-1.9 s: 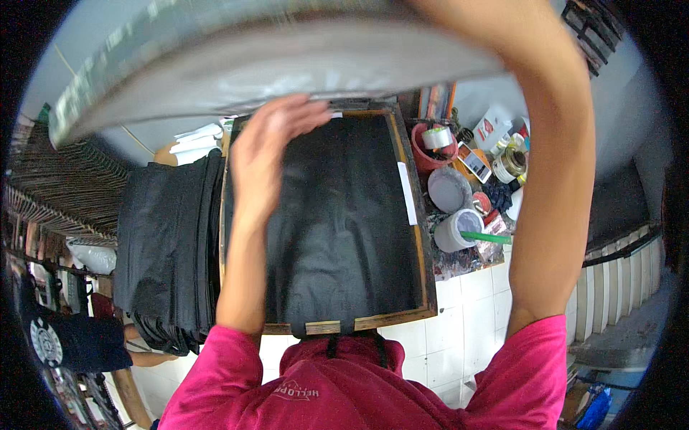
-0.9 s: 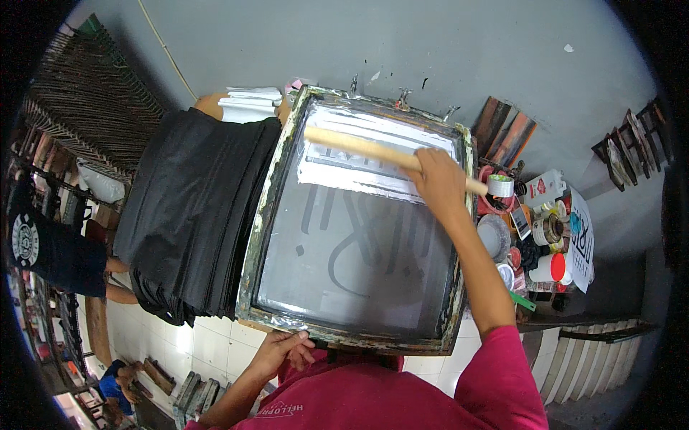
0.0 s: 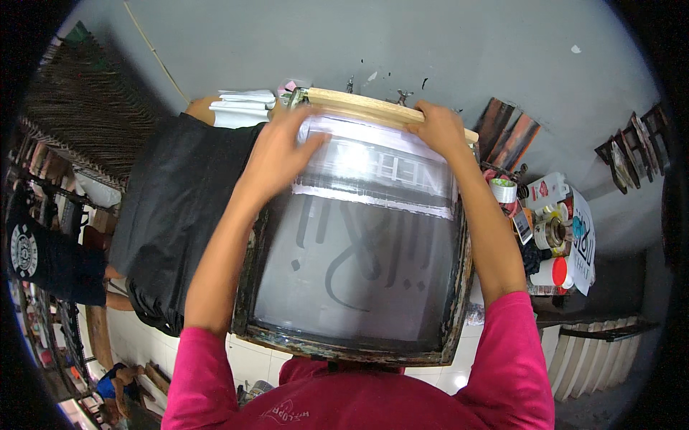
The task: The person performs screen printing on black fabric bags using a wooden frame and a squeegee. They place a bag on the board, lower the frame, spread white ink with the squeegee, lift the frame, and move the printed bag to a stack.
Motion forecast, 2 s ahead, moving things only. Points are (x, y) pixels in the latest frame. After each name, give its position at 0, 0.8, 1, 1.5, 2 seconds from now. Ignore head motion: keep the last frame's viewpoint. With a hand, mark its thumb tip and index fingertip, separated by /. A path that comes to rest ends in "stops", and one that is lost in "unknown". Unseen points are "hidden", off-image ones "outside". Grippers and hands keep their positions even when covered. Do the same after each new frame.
wooden squeegee: (390, 114) (388, 185) (382, 199) (388, 124) (394, 118)
left hand: (325, 131)/(317, 115) (323, 182)/(317, 167) (314, 202)/(313, 182) (270, 344)/(226, 280) (269, 346)/(197, 294)
right hand: (405, 129)/(417, 111) (401, 197)/(426, 189) (410, 210)/(419, 201) (408, 146)/(421, 128) (443, 107)/(459, 80)

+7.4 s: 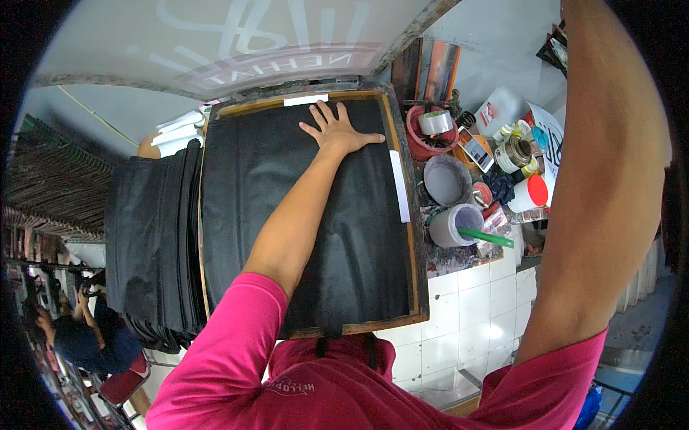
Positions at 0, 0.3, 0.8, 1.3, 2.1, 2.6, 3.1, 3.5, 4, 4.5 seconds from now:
wooden screen printing frame: hidden hidden (270, 24) (304, 206) (303, 203) stops
wooden squeegee: hidden hidden hidden (283, 90) (296, 172) (290, 95) (297, 102) (293, 143) (294, 159) (285, 87)

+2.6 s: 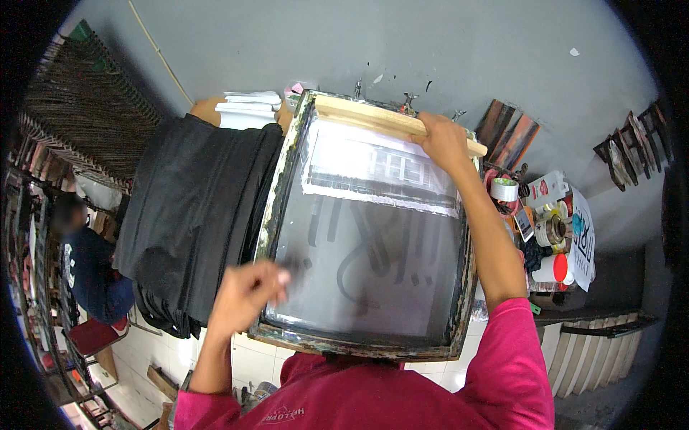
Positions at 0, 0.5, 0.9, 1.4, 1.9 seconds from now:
wooden squeegee: (398, 123) (403, 132) (395, 174) (389, 189) (389, 110)
left hand: (284, 274)/(285, 285) (342, 130)/(335, 114) (333, 169)/(325, 159) (289, 242)/(261, 195) (280, 340)/(237, 291)
right hand: (408, 136)/(423, 123) (407, 149)/(432, 140) (402, 186)/(429, 179) (418, 200)/(426, 192) (407, 128)/(420, 105)

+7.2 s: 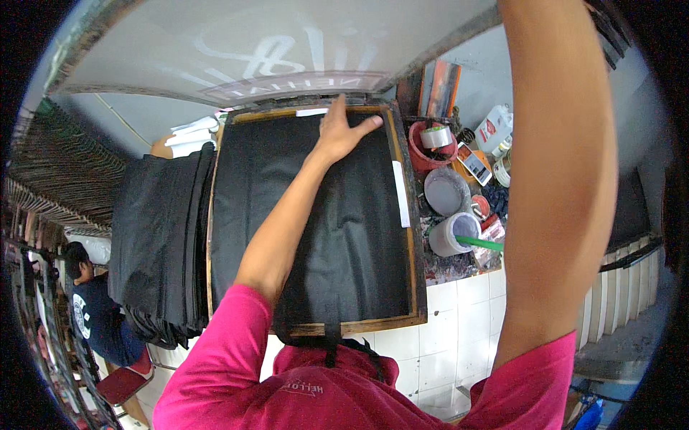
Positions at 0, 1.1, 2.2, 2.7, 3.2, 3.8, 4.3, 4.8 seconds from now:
wooden screen printing frame: hidden (317, 211) (303, 205) (303, 205) (303, 205) (314, 206) (313, 206) (288, 201)
wooden squeegee: hidden (309, 109) (306, 102) (310, 130) (307, 171) (306, 158) (303, 101) (238, 96)
left hand: (376, 123)/(338, 95) (263, 324)/(278, 334) (227, 130)/(222, 122) (253, 141)/(246, 131) (243, 192)/(234, 170) (247, 329)/(206, 289) (248, 330)/(204, 290) (205, 329)/(130, 292)

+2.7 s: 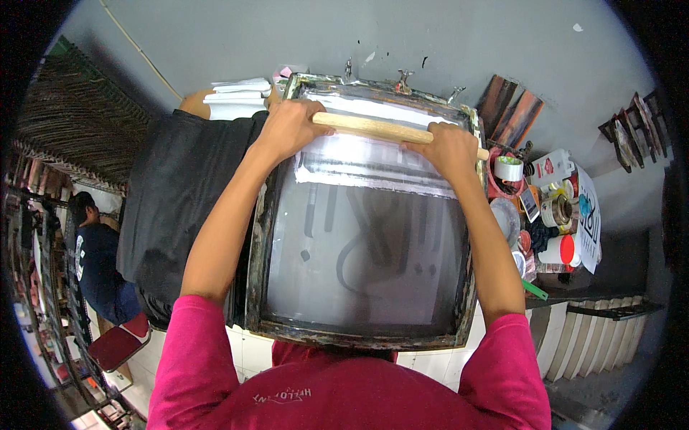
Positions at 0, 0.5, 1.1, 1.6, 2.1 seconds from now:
wooden squeegee: (395, 131) (388, 181) (391, 167) (388, 93) (401, 109)
left hand: (332, 131)/(322, 115) (315, 193)/(308, 165) (287, 336)/(243, 288) (286, 335)/(241, 290) (266, 360)/(165, 315)
right hand: (407, 148)/(434, 138) (415, 191)/(426, 181) (411, 178)/(434, 171) (409, 112)/(422, 87) (517, 160)/(532, 100)

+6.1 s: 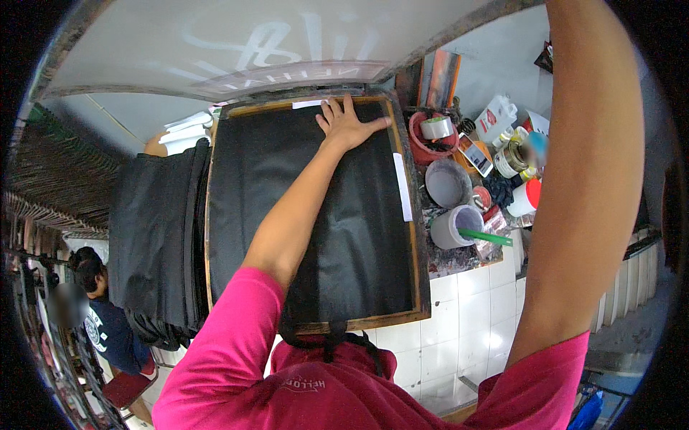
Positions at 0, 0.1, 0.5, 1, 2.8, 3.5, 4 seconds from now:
wooden screen printing frame: hidden hidden (294, 206) (309, 205) (295, 196) (295, 196) (304, 199)
wooden squeegee: hidden hidden (267, 98) (304, 99) (308, 145) (310, 132) (299, 95)
left hand: (385, 125)/(341, 95) (366, 102)/(339, 86) (247, 333)/(256, 318) (270, 324)/(283, 330) (243, 156)/(239, 145) (213, 242)/(187, 205) (244, 325)/(196, 281)

